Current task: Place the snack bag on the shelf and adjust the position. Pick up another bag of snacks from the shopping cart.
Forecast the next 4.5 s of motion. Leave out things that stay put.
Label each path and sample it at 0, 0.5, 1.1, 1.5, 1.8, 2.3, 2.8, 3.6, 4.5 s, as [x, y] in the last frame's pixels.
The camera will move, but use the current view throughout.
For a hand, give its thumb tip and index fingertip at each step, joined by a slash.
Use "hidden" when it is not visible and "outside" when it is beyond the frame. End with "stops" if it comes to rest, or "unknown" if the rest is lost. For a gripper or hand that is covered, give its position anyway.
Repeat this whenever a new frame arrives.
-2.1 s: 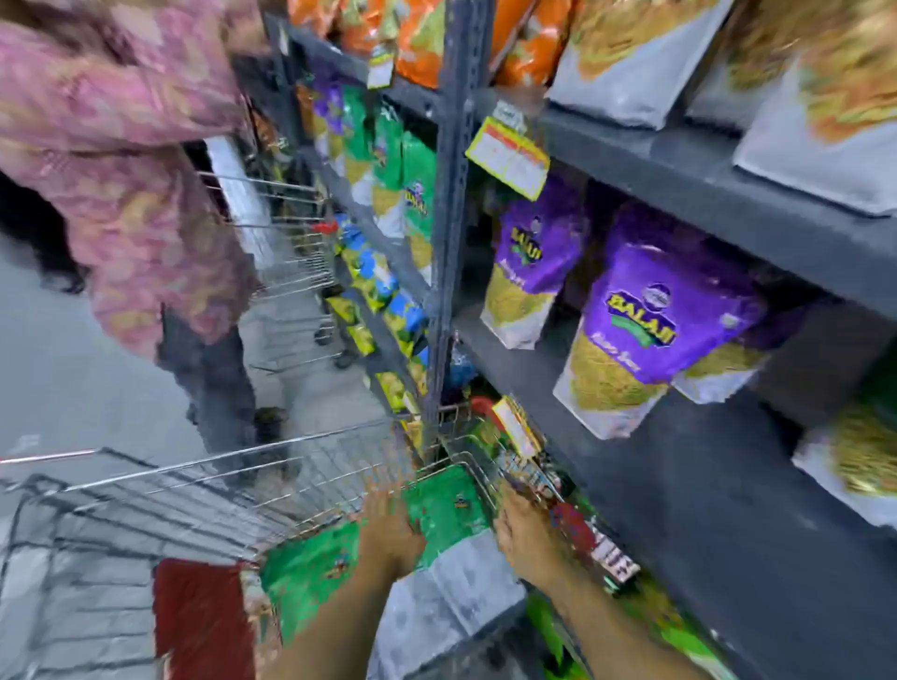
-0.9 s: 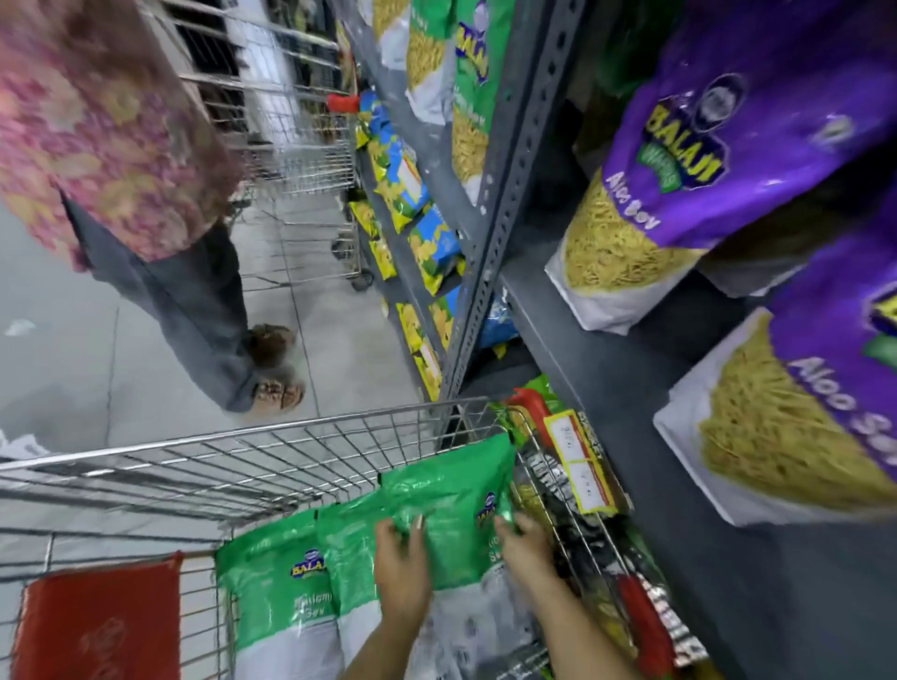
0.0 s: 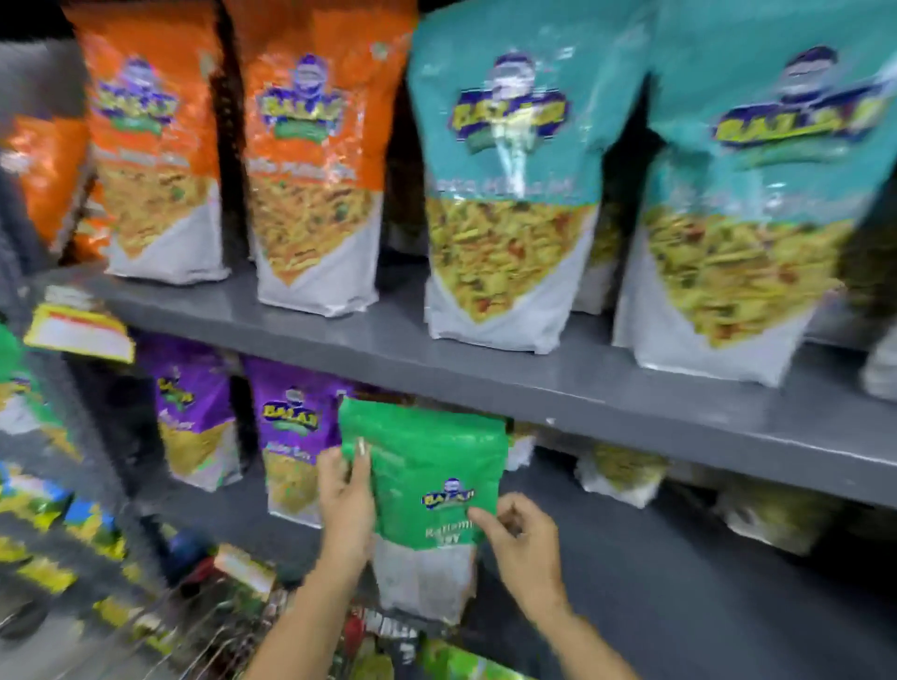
green Balaji Ratlami Sev bag: [423, 508] [455, 483] [452, 481] [458, 479] [457, 486] [449, 482] [440, 461] stops
left hand: [360, 445]/[360, 459] [407, 418]/[400, 421] [422, 476]/[412, 482] [418, 489]/[407, 494] [427, 473]/[454, 486] [446, 579]/[411, 503] [444, 507]/[417, 464] [273, 630]/[254, 566] outside
right hand: [467, 517]/[504, 534] [495, 472]/[506, 492] [486, 488]/[461, 491] [491, 473]/[461, 477] [488, 488]/[464, 497] [484, 463]/[463, 471] [472, 503]/[477, 484] [400, 593]/[395, 575] outside

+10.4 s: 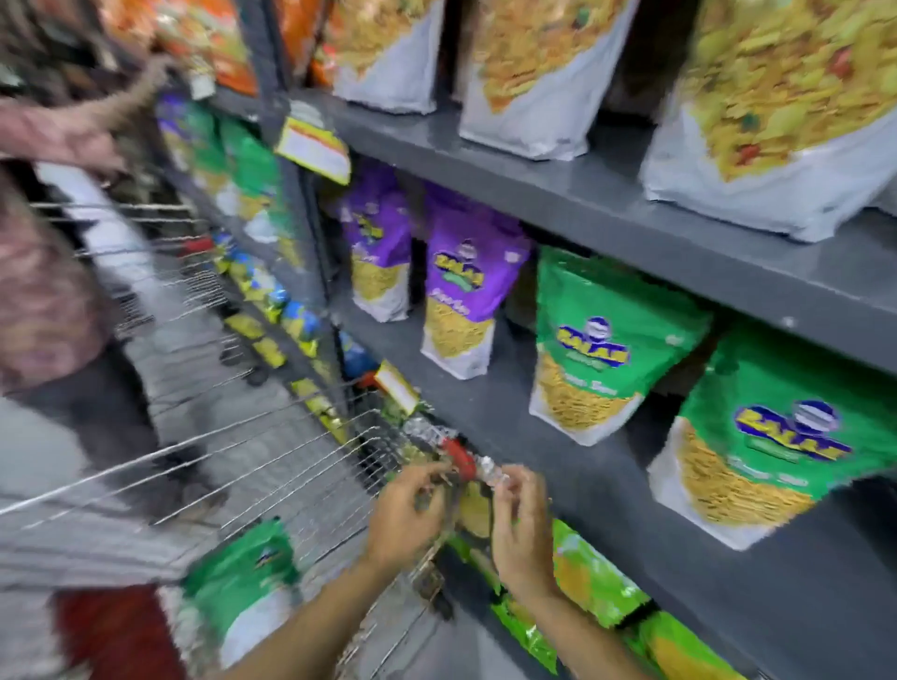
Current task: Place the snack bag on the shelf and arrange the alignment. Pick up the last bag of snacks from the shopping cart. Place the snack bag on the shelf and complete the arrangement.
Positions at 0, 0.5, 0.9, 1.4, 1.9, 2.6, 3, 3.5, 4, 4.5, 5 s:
green Balaji Ratlami Sev bag: [247, 592] [247, 592] [246, 604] [255, 589] [277, 502] [776, 602] outside outside outside outside outside
left hand: [440, 487]/[454, 473] [206, 589]/[191, 595] [223, 602]/[231, 622] [220, 586]/[223, 610] [242, 483]/[235, 501] [730, 541]/[675, 452] outside outside outside/[883, 526] outside/[893, 539] outside
right hand: [501, 484]/[493, 473] [283, 567]/[291, 551] [263, 577]/[271, 573] [246, 583]/[266, 566] [276, 507]/[297, 485] [789, 643]/[844, 612] outside outside outside outside outside

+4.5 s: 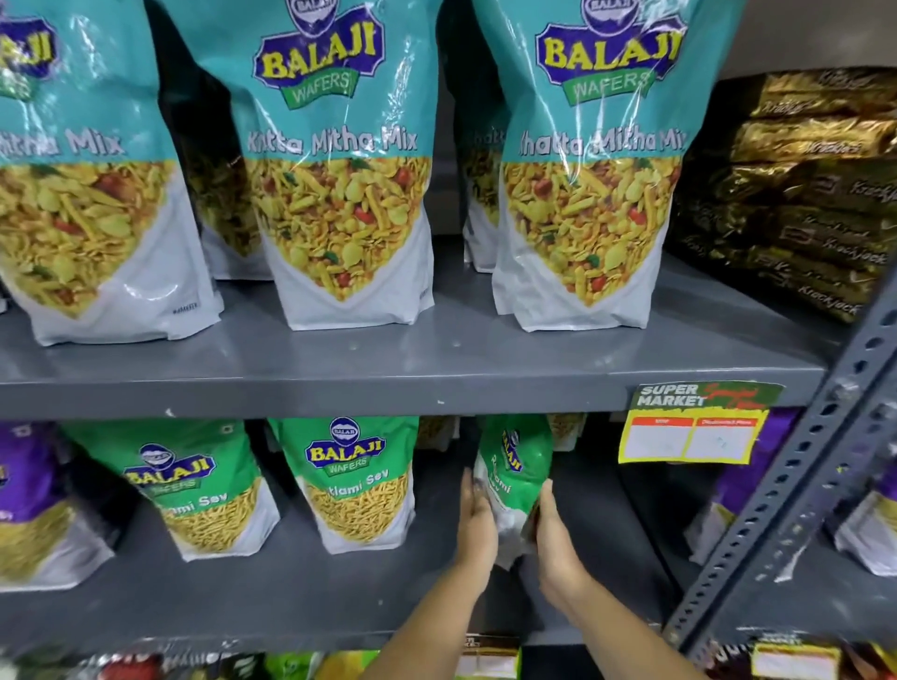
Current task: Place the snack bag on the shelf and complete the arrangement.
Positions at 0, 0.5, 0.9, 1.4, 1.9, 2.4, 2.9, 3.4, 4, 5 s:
green Balaji Ratlami Sev bag: [352, 477] [352, 477] [352, 477] [352, 477] [352, 477] [352, 477] [352, 477] [352, 477] [347, 474] [378, 477]
green Balaji Ratlami Sev bag: [512, 484] [511, 480] [505, 472] [510, 473] [511, 474] [506, 475] [518, 471] [547, 470] [559, 469] [559, 469]
left hand: [479, 483]/[468, 467] [472, 485]/[485, 469] [452, 460]/[468, 458] [516, 525]/[472, 462] [513, 536]/[480, 466] [504, 529]/[479, 466] [513, 536]/[482, 465] [560, 557]/[492, 466] [353, 544]/[294, 469] [374, 551]/[342, 503]
right hand: [540, 483]/[505, 484] [543, 455]/[512, 461] [575, 454]/[581, 444] [620, 456]/[600, 449] [460, 397]/[460, 376] [502, 405]/[520, 381] [535, 526]/[547, 486] [567, 528]/[608, 489] [364, 538]/[396, 465] [376, 546]/[412, 477]

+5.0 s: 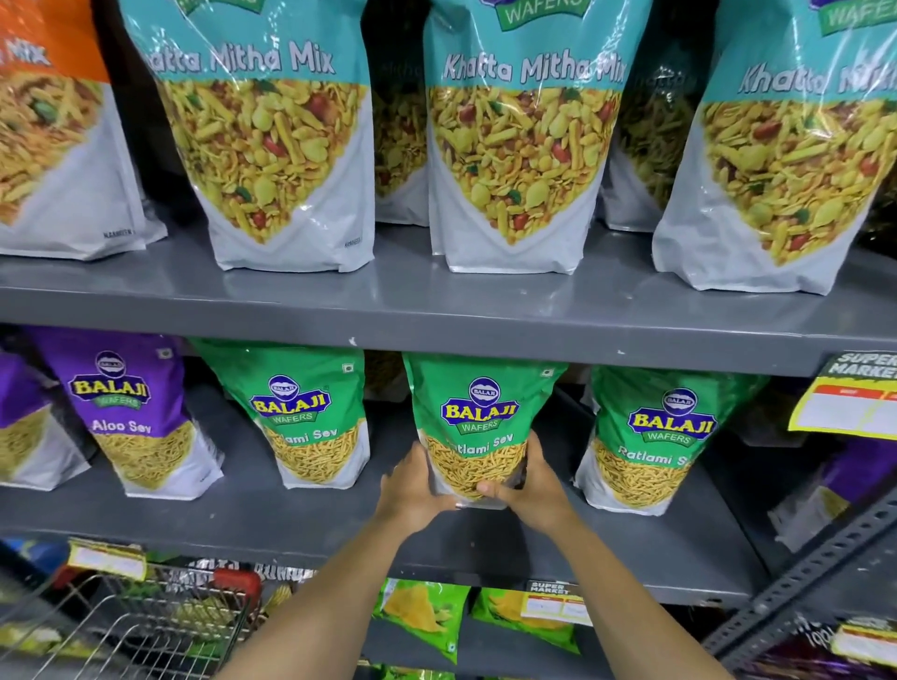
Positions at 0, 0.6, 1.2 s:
green Balaji Ratlami Sev bag: [297, 414] [299, 409] [325, 412]
left hand: [470, 495]/[434, 449] [303, 481]/[245, 413] [333, 478]/[300, 428]
right hand: [475, 491]/[506, 431] [302, 483]/[356, 408] [323, 472]/[371, 426]

